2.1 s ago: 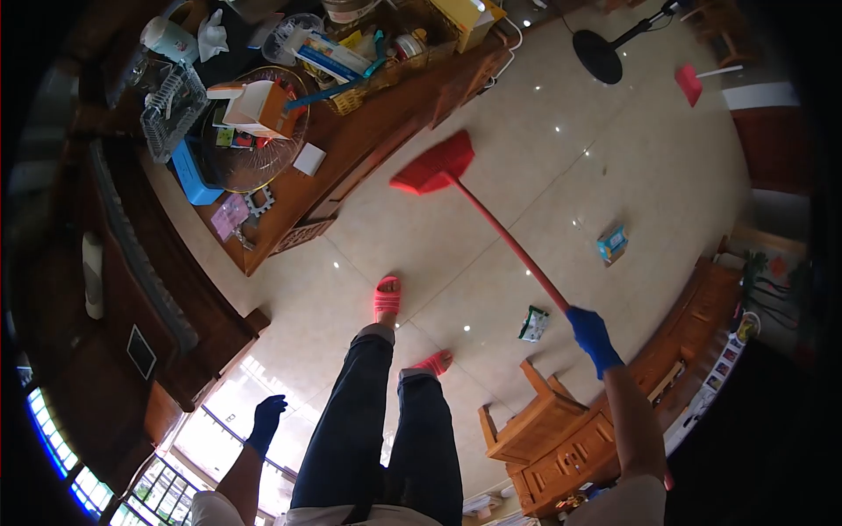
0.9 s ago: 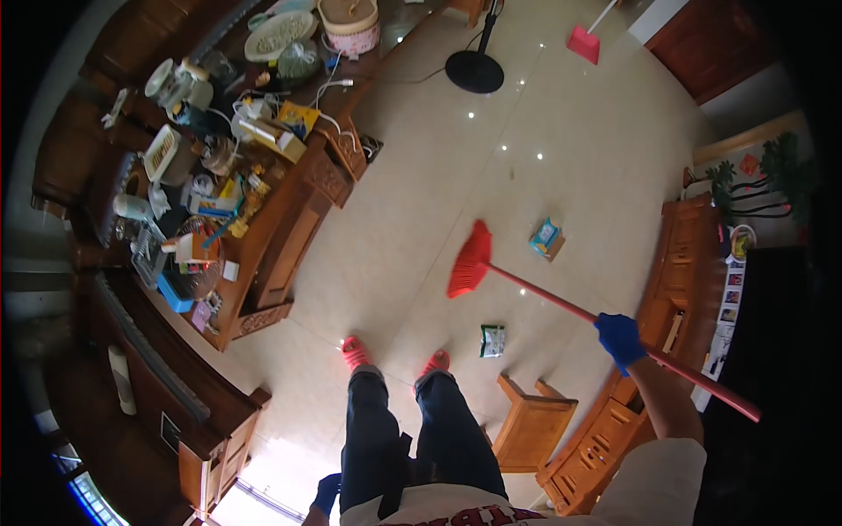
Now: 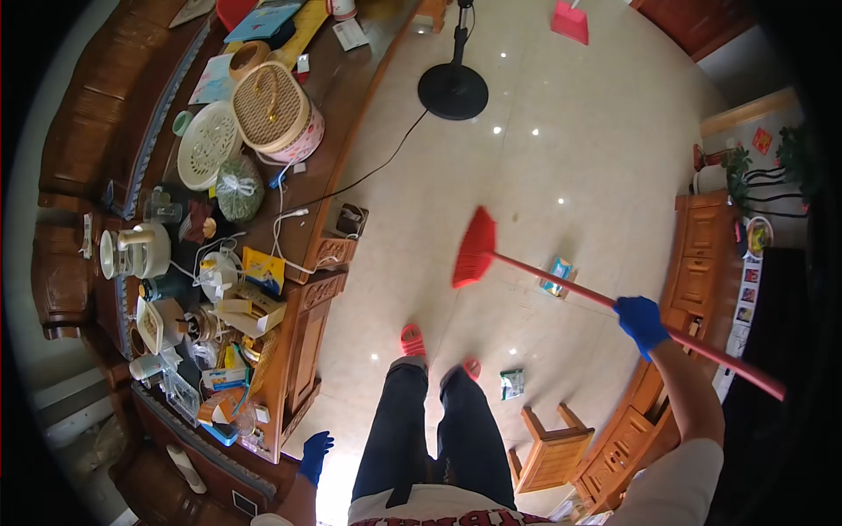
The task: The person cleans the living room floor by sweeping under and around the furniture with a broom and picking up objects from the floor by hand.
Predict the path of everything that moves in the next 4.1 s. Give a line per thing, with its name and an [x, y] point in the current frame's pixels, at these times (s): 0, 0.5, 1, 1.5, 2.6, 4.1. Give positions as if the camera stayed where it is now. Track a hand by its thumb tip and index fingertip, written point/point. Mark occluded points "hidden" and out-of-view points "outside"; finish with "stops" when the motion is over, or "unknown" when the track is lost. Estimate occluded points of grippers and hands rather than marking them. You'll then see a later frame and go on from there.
red broom: [568, 285] [559, 245] [505, 246] [461, 212] [401, 177] [532, 267]
left hand: [322, 436]/[328, 432] [409, 345]/[408, 343] [485, 227]/[485, 238] [451, 199]/[454, 207] [422, 232]/[417, 233] [444, 235]/[441, 233]
right hand: [622, 308]/[622, 310] [634, 330]/[635, 332] [552, 297]/[551, 290] [544, 326]/[550, 326] [409, 192]/[410, 198] [543, 414]/[546, 421]

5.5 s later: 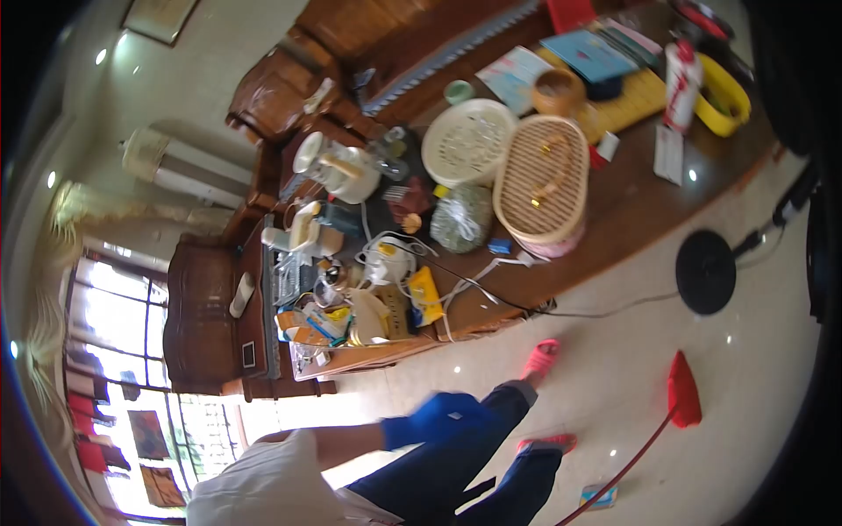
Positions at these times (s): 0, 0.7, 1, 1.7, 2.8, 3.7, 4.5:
red broom: [634, 460] [591, 408] [573, 416] [614, 477] [688, 341] [614, 420] [656, 371]
thin black ring: hidden hidden hidden hidden [692, 180] [635, 306] [666, 229]
left hand: [472, 412]/[482, 406] [274, 209]/[275, 211] [275, 208]/[276, 206] [458, 403]/[479, 404] [655, 256]/[676, 231] stops
right hand: [553, 506]/[553, 509] [517, 415]/[519, 418] [510, 418]/[512, 420] outside [676, 377]/[673, 385] outside [627, 499]/[627, 505]

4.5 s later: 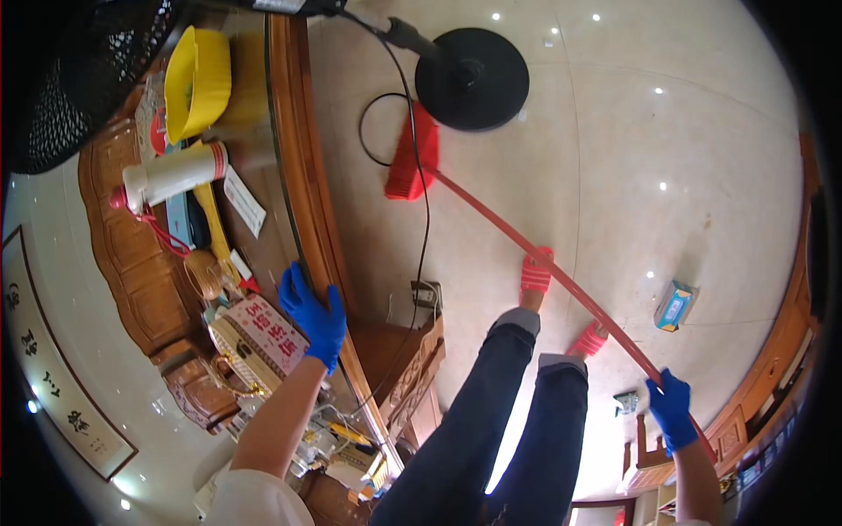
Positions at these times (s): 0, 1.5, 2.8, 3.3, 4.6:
red broom: [533, 251] [405, 130] [539, 329] [596, 311] [493, 299]
thin black ring: [391, 129] [491, 226] [491, 226] [491, 226] [466, 348]
left hand: [330, 289]/[295, 266] [330, 288]/[294, 267] [328, 294]/[291, 272] [354, 310]/[325, 299] [482, 371]/[480, 370]
right hand: [652, 383]/[661, 385] [410, 141]/[421, 143] [607, 492]/[614, 496] [637, 484]/[635, 485] [608, 383]/[623, 384]

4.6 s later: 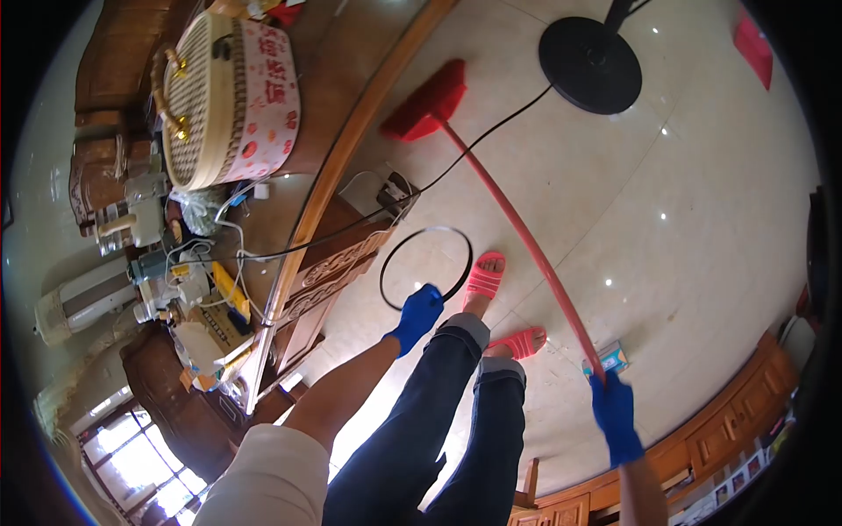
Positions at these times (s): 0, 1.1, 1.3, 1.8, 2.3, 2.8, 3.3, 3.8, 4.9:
red broom: [518, 226] [487, 249] [495, 253] [514, 264] [573, 248] [540, 209] [645, 402] [511, 369] [693, 336]
thin black ring: [426, 268] [350, 313] [371, 303] stops
left hand: [440, 300]/[437, 298] [347, 324]/[347, 320] [359, 333]/[350, 326] [378, 401]/[379, 398] [366, 402]/[369, 398] [367, 406]/[373, 404] [376, 446]/[381, 443] [361, 460]/[368, 454] [326, 468]/[336, 460]
right hand: [594, 379]/[602, 388] [636, 353]/[656, 355] [625, 352]/[646, 351] [624, 449]/[640, 453] [698, 419]/[712, 392] [635, 334]/[636, 328] unknown

